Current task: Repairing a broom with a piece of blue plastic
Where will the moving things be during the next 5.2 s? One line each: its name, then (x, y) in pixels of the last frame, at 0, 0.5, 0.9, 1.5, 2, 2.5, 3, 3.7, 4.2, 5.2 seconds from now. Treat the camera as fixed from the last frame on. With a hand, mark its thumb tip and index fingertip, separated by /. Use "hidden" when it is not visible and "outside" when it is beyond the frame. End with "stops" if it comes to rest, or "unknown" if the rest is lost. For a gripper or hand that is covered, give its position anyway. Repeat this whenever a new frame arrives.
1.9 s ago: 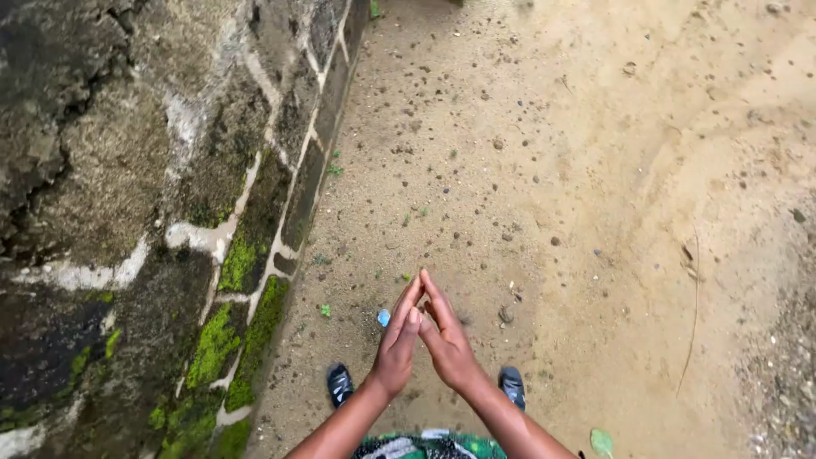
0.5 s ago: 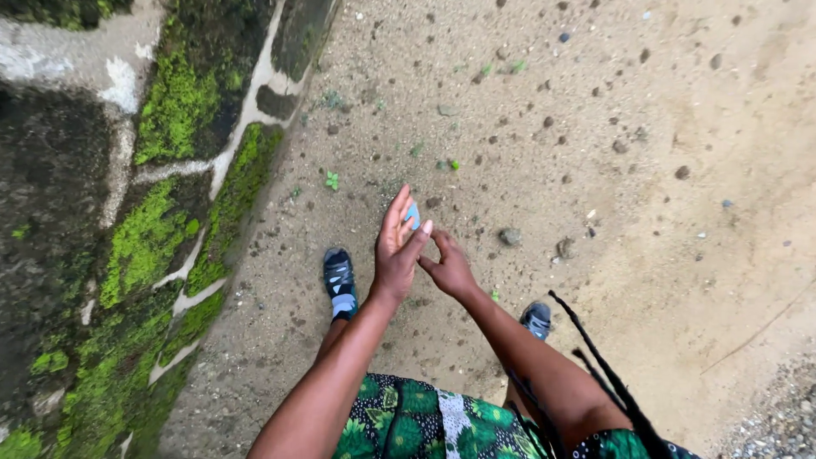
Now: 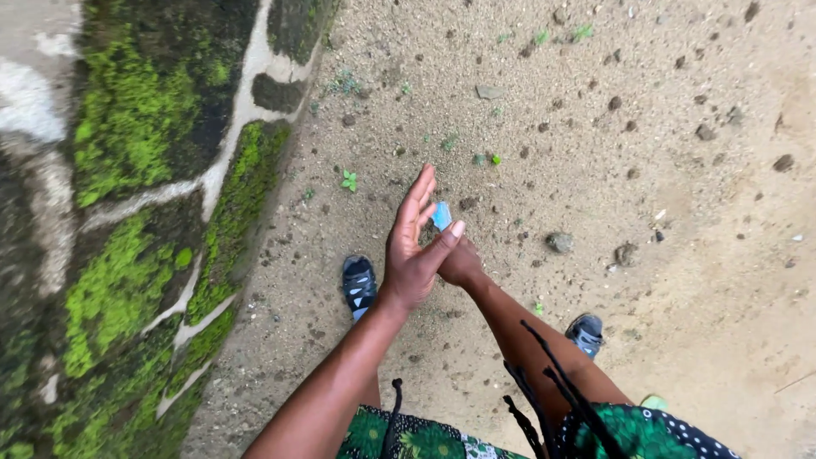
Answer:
piece of blue plastic: (441, 217) (441, 217) (448, 212) (446, 206) (488, 163) (621, 201) outside outside outside hidden
left hand: (459, 227)/(426, 167) (446, 191)/(420, 130) (453, 190)/(425, 130) (484, 209)/(454, 146) (507, 196)/(467, 120) (655, 252)/(639, 186) outside unknown
right hand: (422, 250)/(433, 251) (413, 247)/(431, 221) (432, 249)/(450, 221) (429, 242)/(442, 215) (463, 217)/(489, 172) (590, 306)/(658, 239) outside unknown

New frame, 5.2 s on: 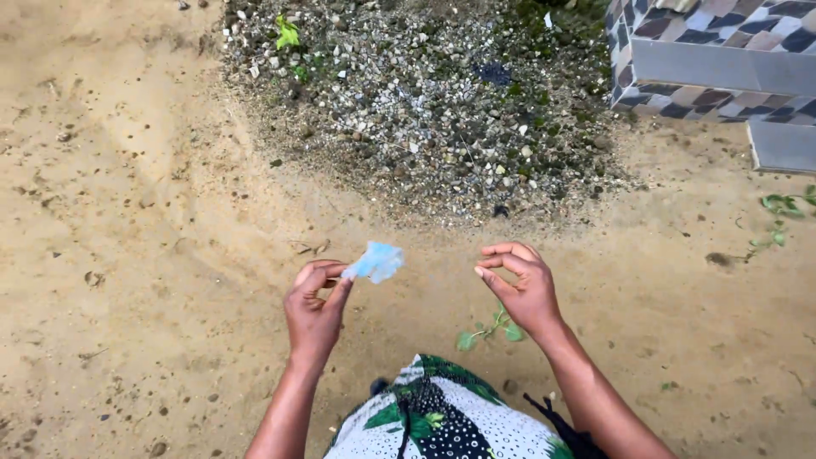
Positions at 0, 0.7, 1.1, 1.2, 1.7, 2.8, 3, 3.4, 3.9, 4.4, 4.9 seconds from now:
piece of blue plastic: (376, 263) (359, 175) (438, 97) (449, 86) (462, 21) outside outside outside outside outside outside
left hand: (348, 277)/(346, 268) (333, 184)/(330, 179) (415, 104)/(413, 98) (427, 92)/(425, 85) (441, 26)/(440, 19) outside outside outside outside outside outside
right hand: (481, 272)/(483, 266) (509, 219)/(514, 203) (568, 147)/(575, 135) (569, 135)/(575, 123) (548, 83)/(554, 73) outside outside outside outside outside outside

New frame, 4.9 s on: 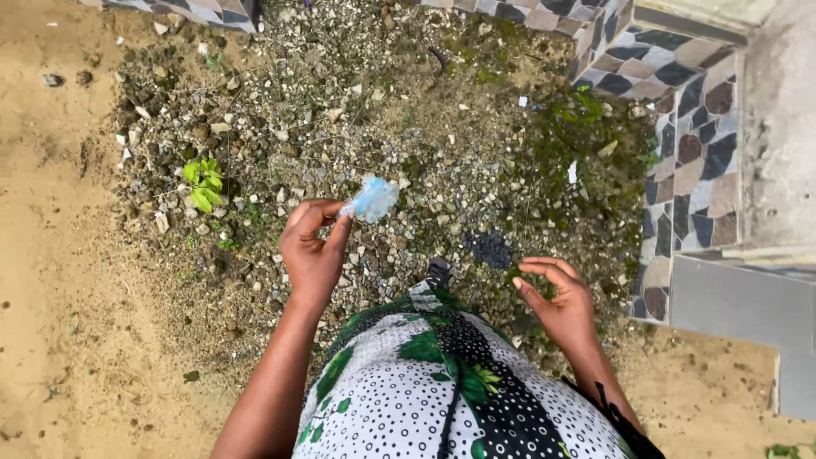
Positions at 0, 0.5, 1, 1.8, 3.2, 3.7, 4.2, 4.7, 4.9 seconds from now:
piece of blue plastic: (372, 199) (433, 92) (407, 20) outside outside (404, 0) (407, 5) (408, 7) outside
black rubber strap: (439, 59) (439, 59) (439, 59) (439, 59) (439, 59) (439, 59) (437, 60) (419, 6) outside
left hand: (346, 213)/(344, 206) (409, 105)/(406, 96) (386, 33)/(382, 25) outside outside (402, 7)/outside (405, 13)/(402, 4) (407, 15)/(404, 7) (406, 8)/outside
right hand: (519, 285)/(519, 270) (544, 178)/(546, 166) (499, 101)/(500, 93) (426, 16)/(427, 12) (438, 85)/(447, 80) (433, 83)/(443, 80) (430, 87)/(442, 85) (423, 41)/(423, 29) (411, 47)/(405, 35)

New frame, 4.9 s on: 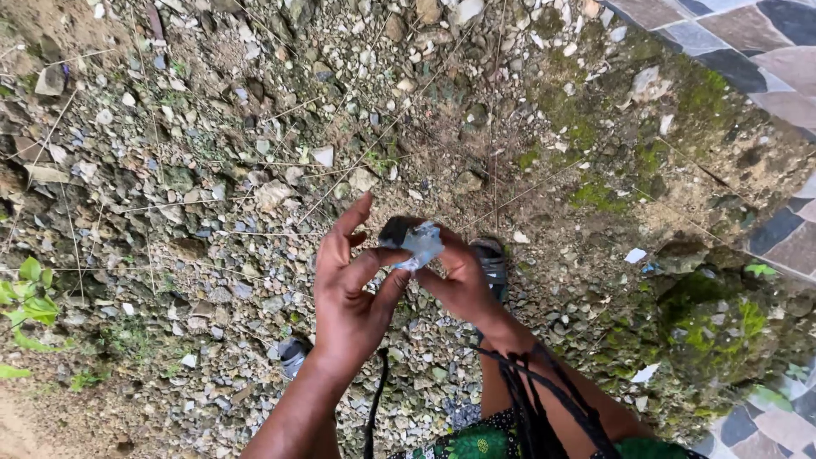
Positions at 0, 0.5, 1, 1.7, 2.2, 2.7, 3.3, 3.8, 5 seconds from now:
piece of blue plastic: (422, 246) (408, 274) (416, 258) (359, 305) (325, 326) (310, 306) (393, 287) (429, 267) (336, 281)
black rubber strap: (398, 232) (379, 268) (380, 268) (305, 325) (250, 355) (231, 331) (352, 302) (426, 249) (275, 296)
bunch of thin broom sticks: (493, 115) (493, 115) (493, 115) (487, 179) (405, 201) (130, 272) (340, 198) (426, 165) (210, 183)
left hand: (409, 269)/(405, 252) (390, 276)/(388, 264) (398, 275)/(394, 262) (339, 316)/(332, 309) (299, 312)/(279, 309) (286, 293)/(271, 282) (375, 269)/(371, 250) (412, 257)/(414, 240) (316, 264)/(308, 245)
right hand: (416, 269)/(409, 237) (439, 220)/(445, 195) (456, 213)/(479, 191) (487, 212)/(496, 204) (357, 273)/(347, 268) (326, 292)/(319, 282) (391, 279)/(388, 262) (473, 219)/(491, 202) (334, 230)/(328, 216)

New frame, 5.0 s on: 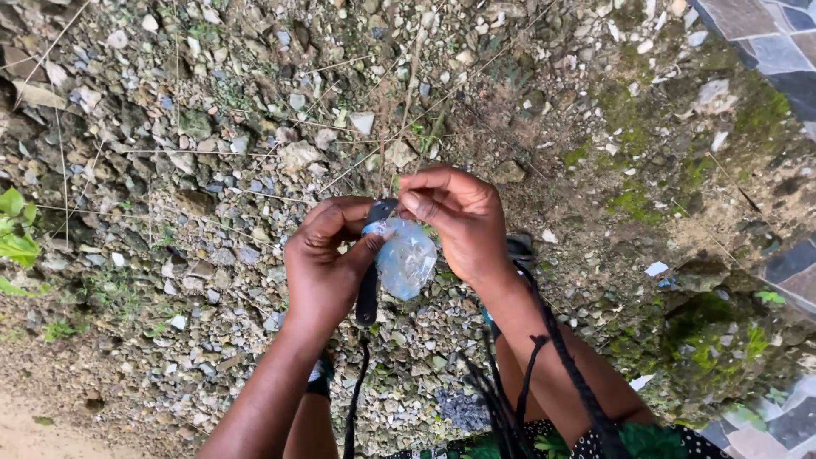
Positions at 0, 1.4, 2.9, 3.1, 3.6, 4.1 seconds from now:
piece of blue plastic: (404, 258) (319, 213) (242, 305) (226, 305) (232, 268) (202, 271)
black rubber strap: (370, 268) (298, 245) (191, 336) (204, 327) (212, 295) (186, 303)
bunch of thin broom sticks: (402, 108) (181, 89) outside (12, 246) (65, 197) outside
left hand: (382, 236)/(379, 213) (290, 212)/(273, 198) (186, 298)/(167, 288) (196, 291)/(179, 283) (201, 261)/(182, 250) (167, 263)/(155, 265)
right hand: (409, 200)/(408, 183) (477, 182)/(466, 170) (309, 313)/(297, 309) (327, 295)/(318, 280) (392, 253)/(390, 213) (402, 241)/(393, 228)

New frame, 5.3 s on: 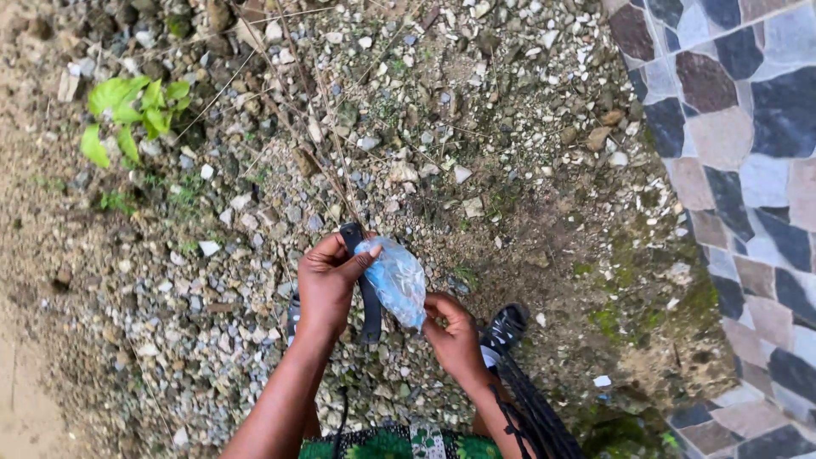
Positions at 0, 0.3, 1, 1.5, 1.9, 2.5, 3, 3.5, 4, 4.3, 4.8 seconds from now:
piece of blue plastic: (395, 279) (352, 296) (90, 310) (259, 257) (254, 235) (239, 237) (243, 237) (242, 235) (264, 225) (287, 207) (338, 183)
black rubber strap: (366, 288) (326, 310) (62, 338) (243, 279) (237, 255) (223, 255) (227, 255) (225, 252) (247, 233) (273, 213) (324, 189)
bunch of thin broom sticks: (310, 140) (250, 182) outside (144, 199) (160, 178) (150, 183) (156, 184) (160, 174) (226, 131) (245, 122) (288, 82)
left hand: (376, 252)/(370, 241) (328, 274)/(320, 263) (58, 287)/(50, 270) (238, 249)/(231, 241) (235, 227)/(229, 220) (220, 229)/(215, 223) (224, 229)/(219, 223) (226, 226)/(221, 219) (256, 206)/(251, 198) (282, 189)/(270, 170) (330, 161)/(327, 152)
right hand: (421, 320)/(418, 303) (422, 333)/(422, 312) (332, 308)/(336, 298) (383, 219)/(386, 203) (355, 186)/(357, 162) (349, 176)/(357, 150) (348, 201)/(342, 191) (323, 212)/(325, 210) (271, 205)/(260, 199) (299, 192)/(289, 183) (399, 178)/(396, 155)

